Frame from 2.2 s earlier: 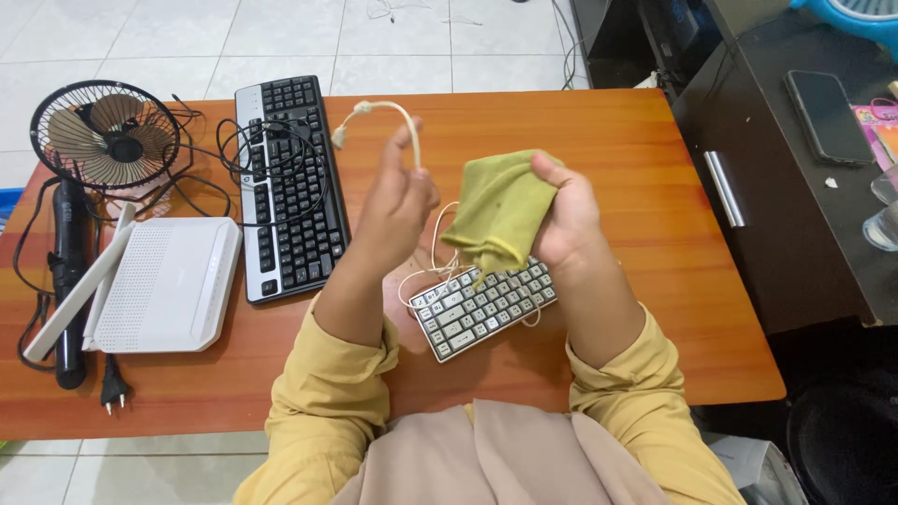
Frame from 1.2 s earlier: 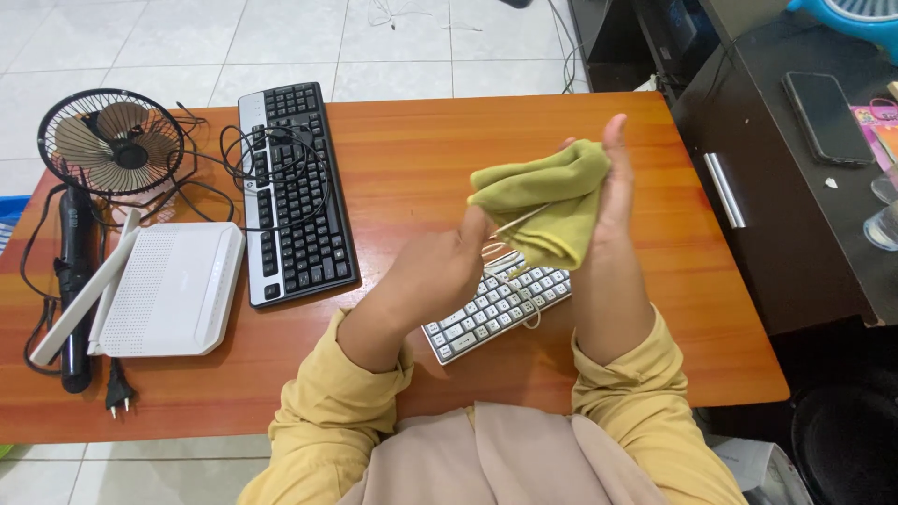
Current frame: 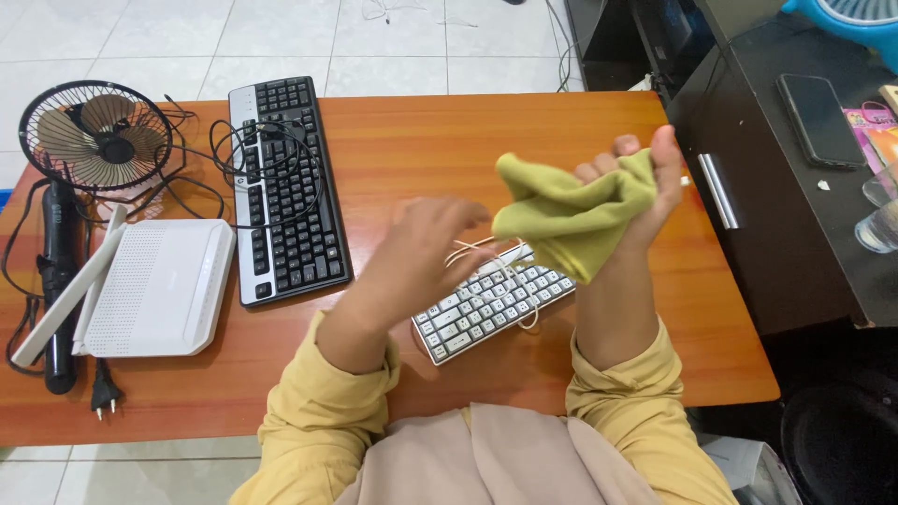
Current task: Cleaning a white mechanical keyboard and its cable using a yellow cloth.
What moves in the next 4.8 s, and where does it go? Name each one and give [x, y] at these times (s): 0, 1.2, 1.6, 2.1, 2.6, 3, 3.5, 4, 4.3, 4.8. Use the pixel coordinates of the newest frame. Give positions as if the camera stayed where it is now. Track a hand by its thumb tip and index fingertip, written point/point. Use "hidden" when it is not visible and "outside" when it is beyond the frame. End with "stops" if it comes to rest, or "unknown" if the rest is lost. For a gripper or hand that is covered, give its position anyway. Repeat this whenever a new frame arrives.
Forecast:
yellow-green cloth: [575, 210] [534, 221] [514, 208] [534, 218] [575, 207] [536, 189] [562, 196] [588, 178] [581, 187] [576, 190]
white USB keyboard cable: [484, 252] [525, 228] [516, 212] [563, 237] [509, 230] [499, 225] [506, 223] [503, 226] [512, 252] [514, 233]
left hand: [495, 253]/[485, 218] [516, 239]/[508, 228] [495, 224]/[488, 208] [496, 235]/[495, 221] [490, 243]/[486, 231] [499, 240]/[496, 210] [500, 231]/[496, 220] [488, 234]/[488, 220] [508, 259]/[493, 236] [509, 242]/[516, 226]
right hand: [674, 134]/[635, 170] [585, 156]/[561, 170] [543, 275]/[503, 134] [508, 242]/[512, 179] [577, 207]/[592, 162] [546, 180]/[553, 142] [584, 180]/[576, 132] [621, 157]/[608, 116] [606, 175]/[606, 137] [571, 192]/[591, 150]

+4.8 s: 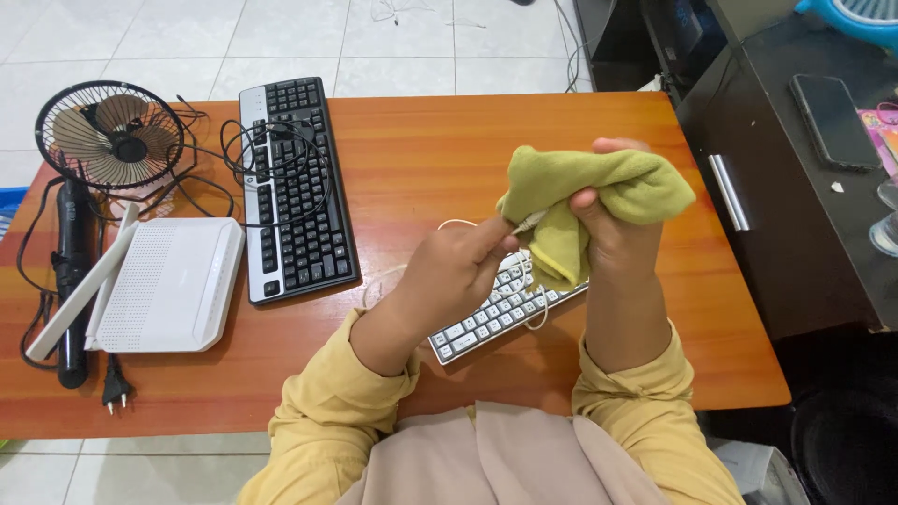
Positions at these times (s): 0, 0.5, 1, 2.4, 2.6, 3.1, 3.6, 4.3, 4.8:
yellow-green cloth: [582, 189] [580, 203] [577, 236] [579, 226] [584, 233] [597, 250] [596, 251] [597, 254] [583, 252]
white USB keyboard cable: [519, 231] [505, 240] [508, 235] [504, 234] [510, 245] [525, 278] [524, 286] [525, 277] [522, 271]
left hand: [515, 241]/[522, 225] [496, 226]/[489, 236] [495, 239]/[492, 229] [497, 235]/[501, 219] [501, 246]/[508, 230] [511, 272]/[531, 262] [522, 292]/[528, 269] [516, 278]/[519, 262] [514, 272]/[510, 262]
right hand: [578, 191]/[598, 149] [582, 200]/[593, 149] [561, 247]/[549, 209] [560, 243]/[560, 187] [574, 253]/[565, 198] [613, 282]/[584, 221] [604, 281]/[581, 225] [623, 274]/[590, 228] [598, 269]/[554, 218]

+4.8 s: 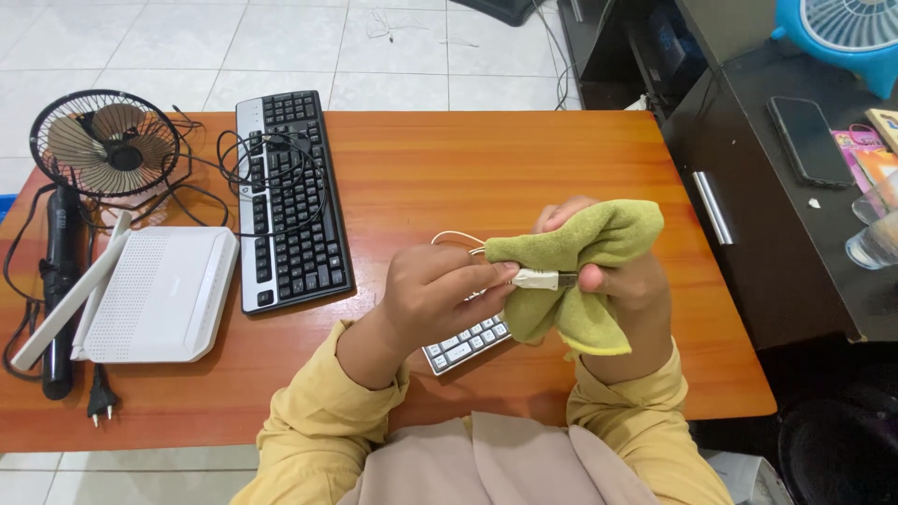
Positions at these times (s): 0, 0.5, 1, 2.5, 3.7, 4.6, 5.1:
yellow-green cloth: [578, 261] [575, 260] [573, 258] [567, 248] [567, 251] [566, 249] [560, 251]
left hand: [511, 281]/[508, 270] [511, 284]/[507, 275] [513, 282]/[507, 275] [513, 278]/[505, 268] [511, 275]/[499, 264] [512, 277]/[521, 256] [516, 284]/[524, 268]
right hand: [593, 278]/[550, 228] [592, 280]/[548, 233] [596, 254]/[554, 221] [583, 252]/[547, 214] [570, 248]/[557, 210] [581, 238]/[552, 203] [576, 236]/[540, 208]

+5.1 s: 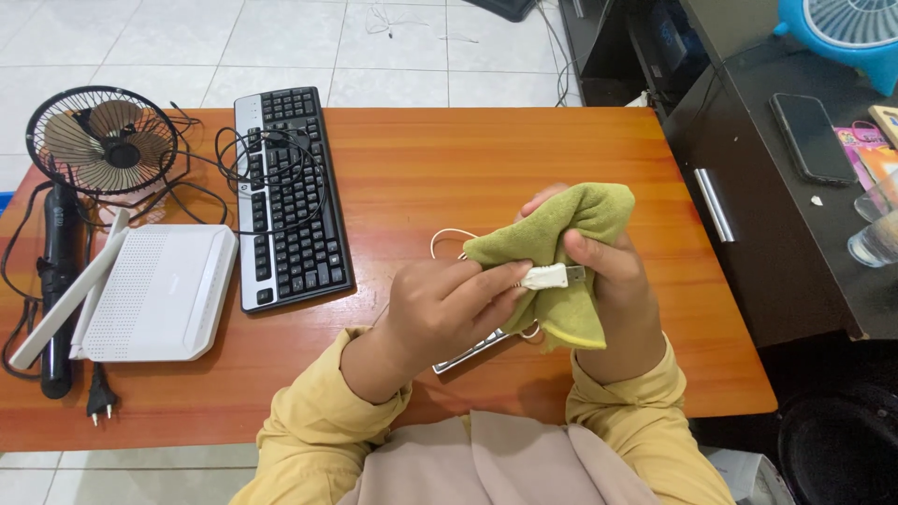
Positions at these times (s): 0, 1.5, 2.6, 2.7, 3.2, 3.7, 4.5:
yellow-green cloth: [558, 250] [569, 240] [572, 251] [575, 251] [587, 241] [635, 199] [635, 240]
white USB keyboard cable: [526, 279] [433, 249] [436, 247] [435, 249] [455, 237] [526, 255] [503, 253]
left hand: [514, 283]/[522, 267] [524, 253]/[514, 257] [529, 267]/[514, 262] [534, 270]/[521, 260] [537, 264]/[520, 262] [522, 252]/[516, 246] [534, 284]/[527, 277]
right hand: [575, 235]/[538, 207] [653, 165]/[570, 206] [662, 195]/[569, 216] [672, 193]/[581, 227] [679, 163]/[610, 202] [738, 166]/[674, 126] [725, 163]/[658, 192]

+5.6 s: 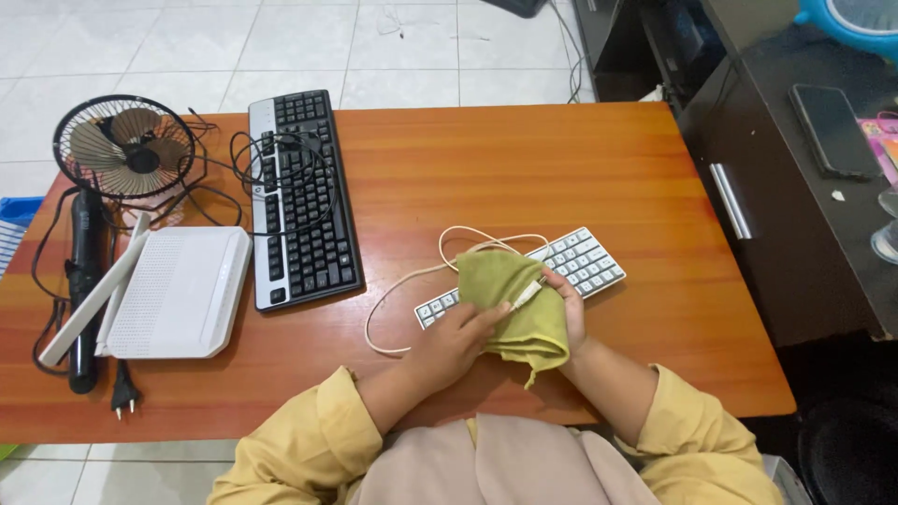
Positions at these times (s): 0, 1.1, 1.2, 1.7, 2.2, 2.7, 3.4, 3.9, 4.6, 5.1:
yellow-green cloth: [512, 309] [510, 327] [514, 322] [571, 287] [494, 315] [524, 307] [542, 291] [526, 316] [520, 313] [512, 316]
left hand: [485, 337]/[509, 309] [486, 347]/[494, 329] [485, 344]/[497, 328] [486, 335]/[489, 321] [483, 331]/[479, 321] [486, 333]/[483, 323] [466, 324]/[461, 321] [489, 356]/[480, 340] [486, 335]/[492, 313] [482, 334]/[498, 314]
right hand: [544, 273]/[505, 266] [494, 321]/[469, 298] [506, 304]/[493, 292] [600, 248]/[584, 269] [505, 312]/[490, 283] [539, 262]/[520, 268] [571, 245]/[551, 234] [521, 299]/[516, 280] [538, 271]/[492, 260] [530, 273]/[488, 262]

